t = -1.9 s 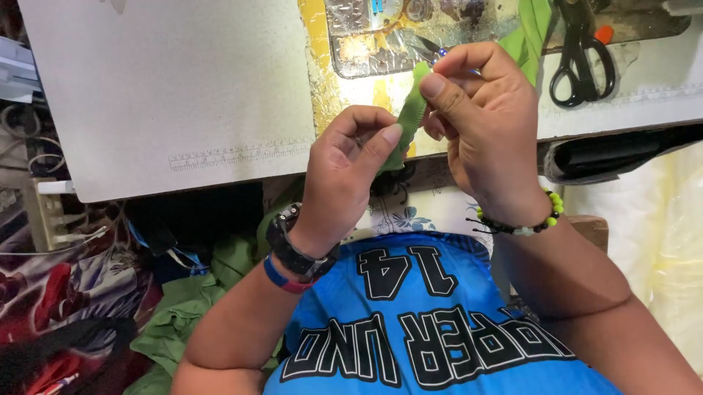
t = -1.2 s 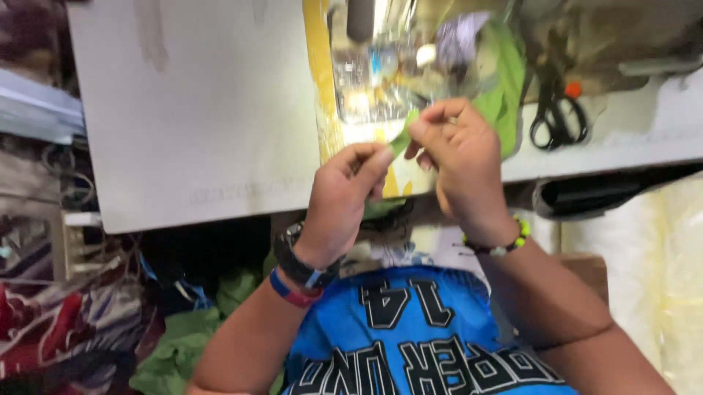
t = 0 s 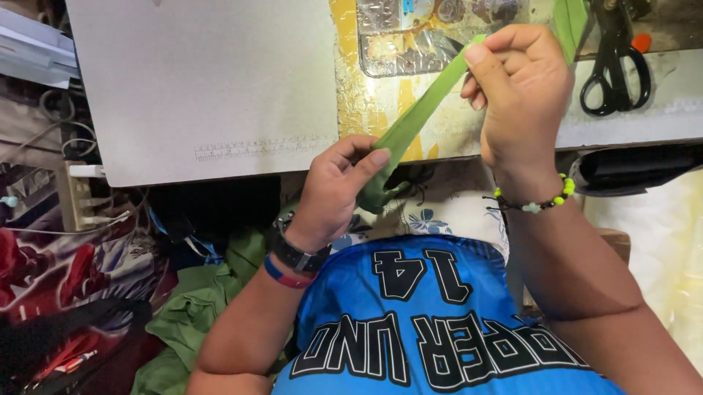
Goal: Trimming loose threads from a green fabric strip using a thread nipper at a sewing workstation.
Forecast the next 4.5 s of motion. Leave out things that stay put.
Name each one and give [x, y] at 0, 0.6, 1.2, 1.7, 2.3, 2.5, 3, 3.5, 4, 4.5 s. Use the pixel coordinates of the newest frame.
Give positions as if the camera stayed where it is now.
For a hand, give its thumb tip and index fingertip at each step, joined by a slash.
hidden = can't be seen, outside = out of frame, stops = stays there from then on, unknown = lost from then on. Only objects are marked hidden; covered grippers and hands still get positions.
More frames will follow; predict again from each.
green fabric strip: [404, 129] [384, 123] [364, 127] [388, 116] [407, 109] stops
blue thread nipper: [456, 47] [462, 57] [467, 65] [488, 95] [436, 113] stops
left hand: [381, 156]/[384, 147] [362, 142]/[373, 141] [357, 130]/[366, 129] [376, 130]/[384, 116] [403, 117]/[413, 112] [401, 116]/[412, 112] [400, 111]/[412, 110] stops
right hand: [471, 46]/[489, 47] [463, 36]/[480, 38] [459, 77]/[472, 60] [492, 87]/[486, 85] [425, 133]/[435, 102] [430, 130]/[436, 105] [432, 127]/[436, 104] stops

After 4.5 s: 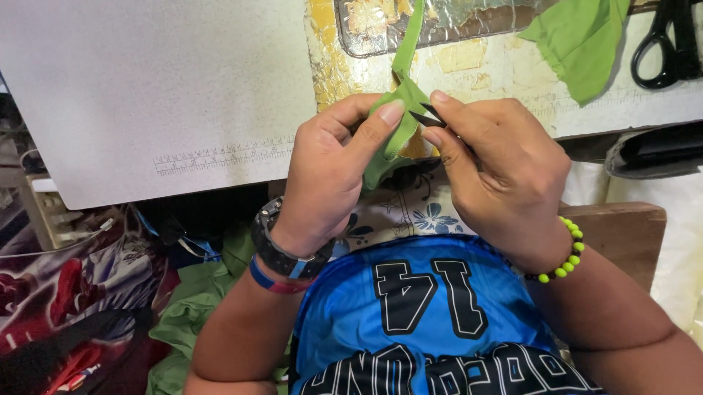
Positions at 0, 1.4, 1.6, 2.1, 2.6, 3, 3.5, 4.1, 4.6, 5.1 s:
green fabric strip: [404, 108] [407, 108] [413, 112] [385, 111] [382, 112] [385, 112] stops
blue thread nipper: [436, 120] [484, 97] [467, 76] [466, 126] [432, 138] [438, 143] [441, 144] [442, 146] [434, 132] [454, 133]
left hand: [395, 110]/[411, 102] [395, 112]/[410, 108] [418, 134]/[424, 119] [389, 131]/[390, 131] [379, 128]/[388, 133] [379, 126]/[392, 136] [381, 128]/[394, 138] [383, 130]/[395, 139] [397, 139]/[397, 130] [387, 133]/[391, 129]
right hand: [434, 124]/[440, 99] [450, 109]/[463, 62] [445, 100]/[402, 72] [434, 151]/[438, 99] [423, 158]/[422, 103] [425, 158]/[422, 105] [427, 156]/[424, 107] [428, 155]/[422, 106] [420, 147]/[419, 97] [429, 152]/[439, 106]

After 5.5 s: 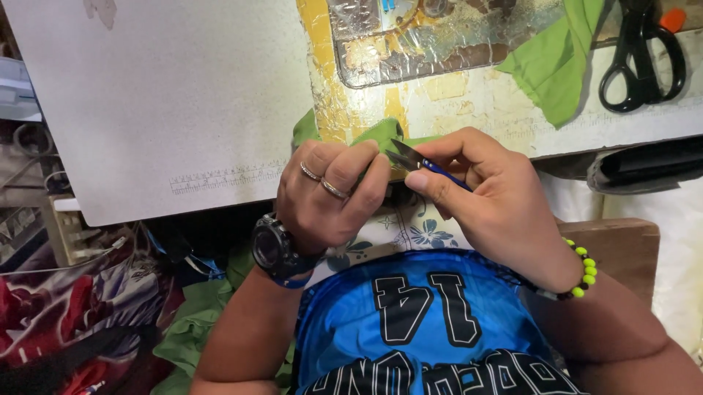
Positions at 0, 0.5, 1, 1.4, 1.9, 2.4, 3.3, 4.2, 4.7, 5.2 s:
green fabric strip: [380, 134] [383, 140] [378, 147] [394, 174] [347, 169] [379, 149] [365, 171] [371, 161] [367, 186] [349, 190]
blue thread nipper: [426, 166] [469, 97] [477, 99] stops
left hand: [380, 160]/[384, 156] [369, 149]/[376, 156] [369, 161]/[373, 162] [370, 158]/[377, 167] [334, 167]/[338, 163] [337, 149]/[347, 153] [373, 150]/[384, 169] [367, 155]/[371, 160] [371, 153]/[380, 168] [386, 221]/[365, 204]
right hand: [411, 180]/[414, 160] [446, 102]/[461, 91] [392, 148]/[393, 152] [420, 149]/[422, 147] [361, 172]/[357, 137] [436, 125]/[454, 168] [376, 164]/[391, 164] [409, 149]/[406, 153] [405, 174]/[396, 177] [390, 199]/[381, 198]

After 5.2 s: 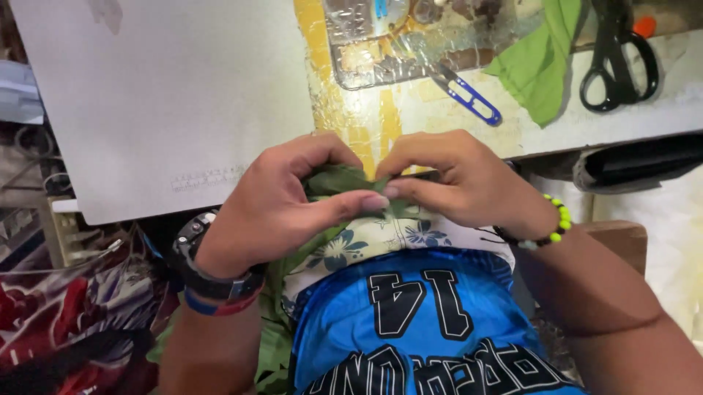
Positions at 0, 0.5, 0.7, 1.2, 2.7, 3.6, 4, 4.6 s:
green fabric strip: [346, 181] [388, 151] [382, 158] [372, 151] [372, 153] [375, 158] [381, 155] [333, 141]
left hand: [382, 209]/[362, 193] [363, 152]/[361, 147] [359, 167]/[366, 160] [362, 158]/[363, 157] [362, 160]/[356, 162] [360, 159]/[357, 162] [361, 156]/[356, 161] [322, 128]/[324, 115]
right hand: [386, 190]/[377, 190] [419, 164]/[428, 166] [416, 170]/[416, 165] [385, 160]/[383, 155] [401, 152]/[384, 150] [403, 167]/[411, 149] [427, 151]/[418, 149] [361, 230]/[367, 213]

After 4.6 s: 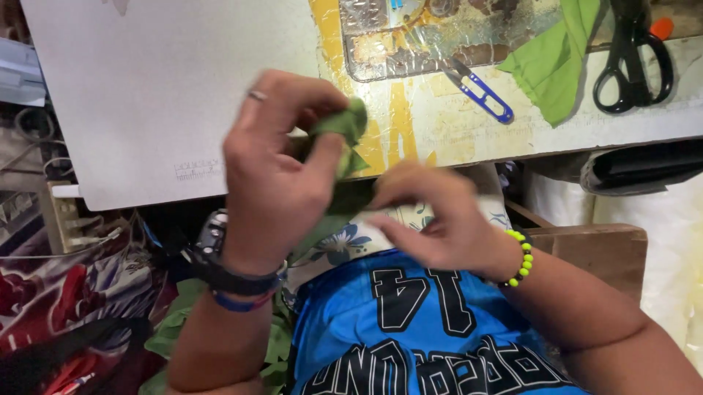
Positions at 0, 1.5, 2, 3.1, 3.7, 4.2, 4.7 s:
green fabric strip: [344, 134] [400, 140] [394, 146] [389, 147] [409, 165] [381, 155] [388, 175]
left hand: [333, 120]/[336, 107] [389, 146]/[384, 158] [383, 141]/[396, 150] [377, 137]/[383, 152] [399, 154]/[403, 164] [367, 142]/[382, 147] [394, 190]/[384, 175]
right hand: [368, 225]/[374, 208] [422, 129]/[427, 140] [415, 154]/[420, 147] [441, 133]/[442, 119] [443, 154]/[437, 154] [412, 179]/[402, 179] [410, 180]/[410, 179]

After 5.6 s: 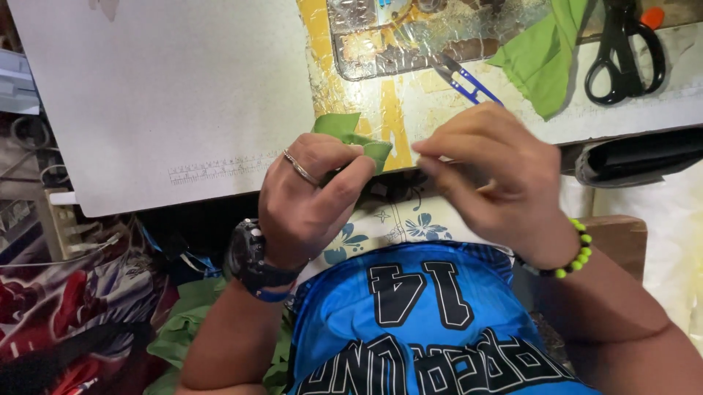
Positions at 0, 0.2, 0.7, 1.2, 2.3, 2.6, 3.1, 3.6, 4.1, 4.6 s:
green fabric strip: [366, 148] [377, 154] [370, 144] [365, 139] [366, 137] [370, 145] [371, 147] [390, 161] [342, 137] [384, 138]
left hand: [365, 161]/[370, 160] [371, 157]/[369, 159] [375, 160]/[375, 160] [357, 145]/[354, 151] [356, 138]/[347, 145] [358, 147]/[337, 143] [363, 151]/[346, 147] [377, 148]/[381, 138] [330, 117]/[336, 100] [364, 147]/[364, 144]
right hand: [418, 160]/[420, 147] [393, 165]/[394, 158] [380, 148]/[389, 153] [397, 143]/[397, 139] [388, 149]/[374, 131] [409, 134]/[405, 134] [397, 147]/[393, 143] [411, 129]/[413, 127] [362, 200]/[397, 172] [421, 129]/[414, 148]

